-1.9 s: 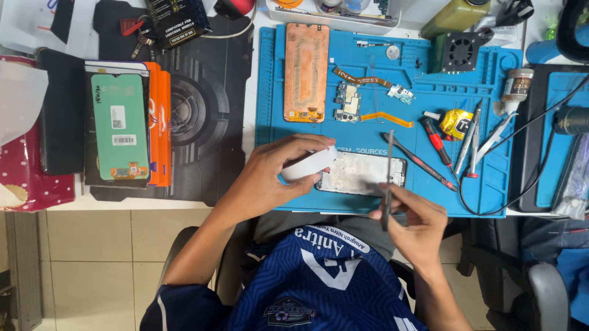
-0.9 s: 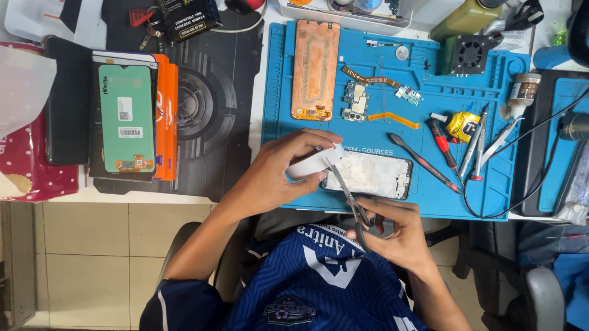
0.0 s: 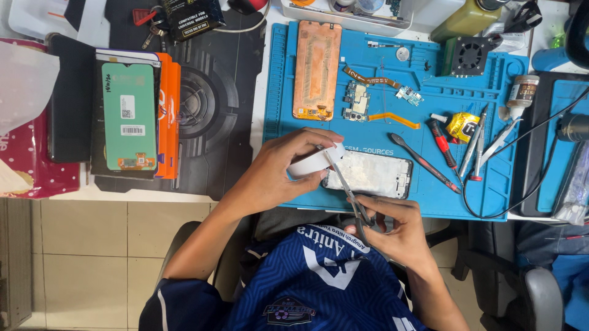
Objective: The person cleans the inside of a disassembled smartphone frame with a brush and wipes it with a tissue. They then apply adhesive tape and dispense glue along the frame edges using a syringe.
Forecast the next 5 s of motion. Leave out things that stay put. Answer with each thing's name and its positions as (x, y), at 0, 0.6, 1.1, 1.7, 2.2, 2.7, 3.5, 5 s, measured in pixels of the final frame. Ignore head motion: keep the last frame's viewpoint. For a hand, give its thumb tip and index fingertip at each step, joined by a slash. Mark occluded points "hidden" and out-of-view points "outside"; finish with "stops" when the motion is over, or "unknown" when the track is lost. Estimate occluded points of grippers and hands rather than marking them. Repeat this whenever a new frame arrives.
black-handled scissors: (349, 192) (349, 192) (349, 192) (349, 191) (350, 192) (349, 192) (351, 189) (452, 58)
white tape roll: (314, 163) (313, 163) (314, 163) (314, 162) (313, 162) (313, 163) (313, 165) (308, 150)
small white tape piece: hidden hidden hidden hidden hidden hidden (339, 153) (322, 101)
left hand: (322, 176)/(330, 147) (323, 176)/(329, 146) (323, 176)/(330, 146) (323, 175)/(331, 145) (322, 176)/(333, 144) (322, 175)/(334, 143) (325, 177)/(335, 144) (308, 167)/(311, 103)
right hand: (347, 229)/(352, 197) (348, 229)/(354, 198) (347, 229)/(353, 197) (346, 227)/(351, 196) (346, 229)/(350, 195) (345, 228)/(349, 196) (354, 224)/(356, 194) (487, 93)/(497, 84)

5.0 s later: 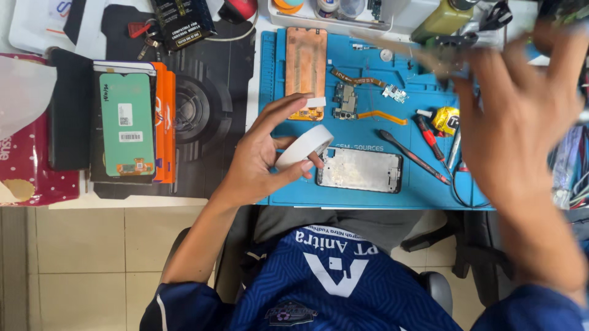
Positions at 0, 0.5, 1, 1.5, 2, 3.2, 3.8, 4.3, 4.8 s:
white tape roll: (305, 149) (297, 149) (305, 155) (452, 196) hidden hidden hidden hidden hidden
small white tape piece: (316, 102) (307, 99) (307, 97) (424, 154) (350, 156) (366, 177) (366, 176) (376, 171) (376, 169)
left hand: (306, 166)/(306, 104) (305, 171)/(296, 100) (302, 163)/(289, 99) (403, 239)/(413, 180) (342, 156)/(331, 131) (361, 173)/(356, 154) (361, 180)/(352, 143) (349, 206)/(347, 135) (361, 180)/(349, 132)

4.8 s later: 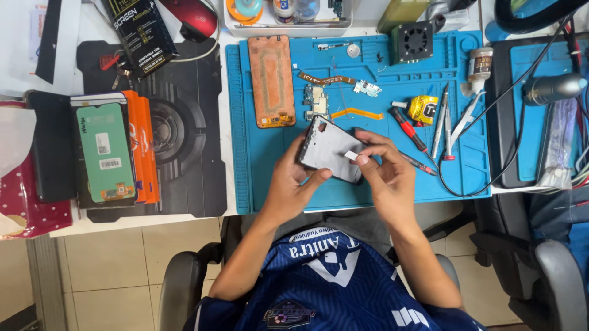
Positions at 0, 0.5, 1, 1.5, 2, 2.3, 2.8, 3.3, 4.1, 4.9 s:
small white tape piece: (352, 155) (349, 153) (345, 140) (342, 139) stops
silver and black phone frame: (334, 151) (331, 138) (339, 127) (337, 126) (335, 126) (334, 126) (333, 127) stops
left hand: (333, 169)/(317, 122) (315, 144)/(321, 139) (333, 140)/(324, 111) (334, 139)/(324, 111) (332, 137)/(324, 113) (331, 136)/(325, 114) (331, 137)/(325, 119) (331, 137)/(327, 121) (334, 137)/(330, 129) (335, 141)/(330, 134)
right hand: (360, 157)/(357, 155) (356, 159)/(356, 153) (352, 148)/(351, 143) (349, 148)/(349, 142) (345, 149)/(344, 143) (346, 146)/(346, 142) (344, 146)/(344, 141) (345, 146)/(344, 141) (345, 147)/(344, 143) (343, 145)/(343, 147)

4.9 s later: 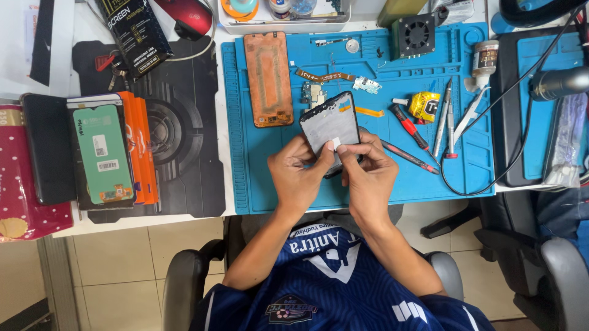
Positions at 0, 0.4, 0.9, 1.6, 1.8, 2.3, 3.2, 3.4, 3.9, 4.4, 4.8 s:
small white tape piece: (336, 143) (335, 143) (336, 145) (341, 140) (341, 137) (356, 137) (326, 163) (324, 168) (334, 164) (323, 155) (344, 160)
silver and black phone frame: (332, 133) (331, 134) (331, 138) (340, 138) (338, 131) (343, 135) (318, 170) (317, 174) (326, 164) (311, 154) (336, 158)
left hand: (332, 144)/(327, 137) (332, 146)/(327, 138) (332, 147)/(326, 133) (344, 147)/(323, 107) (342, 148)/(314, 109) (344, 229)/(327, 199) (371, 302)/(385, 302) (378, 307)/(392, 304) (283, 167)/(272, 117) (273, 166)/(287, 103) (348, 192)/(323, 121)
right hand: (341, 148)/(341, 149) (339, 149)/(340, 151) (342, 153)/(360, 165) (356, 149)/(380, 150) (355, 146)/(376, 143) (368, 137)/(384, 133) (337, 163)/(336, 138) (337, 180)/(334, 145) (344, 186)/(356, 141) (399, 117)/(422, 99) (420, 111)/(433, 81)

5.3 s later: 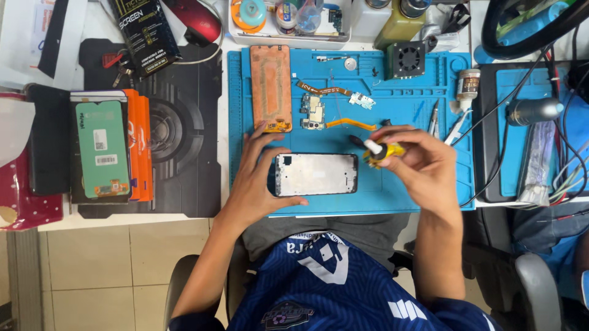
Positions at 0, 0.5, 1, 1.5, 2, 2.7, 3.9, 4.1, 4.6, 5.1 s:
small white tape piece: (318, 175) hidden hidden hidden (322, 175) (322, 175) (344, 189) hidden hidden hidden
silver and black phone frame: (316, 174) (316, 170) (324, 169) (324, 169) (324, 169) (324, 169) (346, 180) (370, 195) stops
yellow glue tube: (387, 153) (349, 167) (341, 182) (389, 179) (417, 175) (481, 177) (397, 221) (400, 214) (392, 200) (394, 198)
white glue cap: (373, 146) (323, 167) (317, 182) (364, 174) hidden hidden (410, 112) stops
left hand: (308, 206)/(289, 154) (309, 200)/(283, 142) (313, 183)/(315, 175) (361, 189)/(371, 167) (393, 155)/(393, 153) (406, 134)/(410, 119) (308, 153)/(361, 121) (337, 165)/(390, 149) (340, 175)/(390, 156) (339, 178)/(387, 159)
right hand: (380, 162)/(386, 140) (341, 176)/(340, 158) (332, 191)/(330, 175) (376, 185)/(378, 164) (415, 181)/(413, 167) (461, 183)/(477, 160) (370, 224)/(389, 203) (374, 207)/(398, 190) (371, 195)/(391, 176) (371, 193)/(392, 174)

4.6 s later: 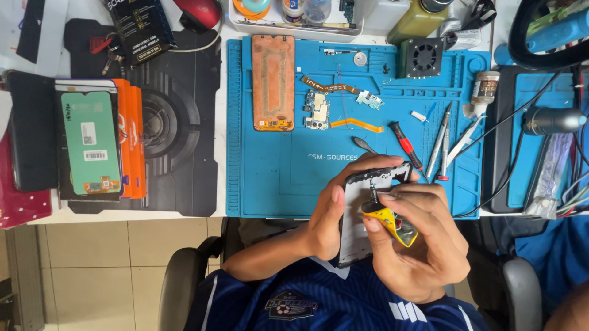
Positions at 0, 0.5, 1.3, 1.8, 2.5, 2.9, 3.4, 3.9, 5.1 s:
yellow glue tube: (390, 222) (392, 219) (389, 219) (387, 221) (386, 221) (386, 221) (380, 226) (378, 224) (374, 229)
right hand: (368, 210)/(391, 194) (368, 207)/(392, 190) (365, 208)/(386, 191) (365, 210)/(385, 194) (364, 211)/(382, 194) (364, 208)/(383, 193) (359, 215)/(378, 196) (357, 214)/(377, 196) (353, 220)/(372, 202)

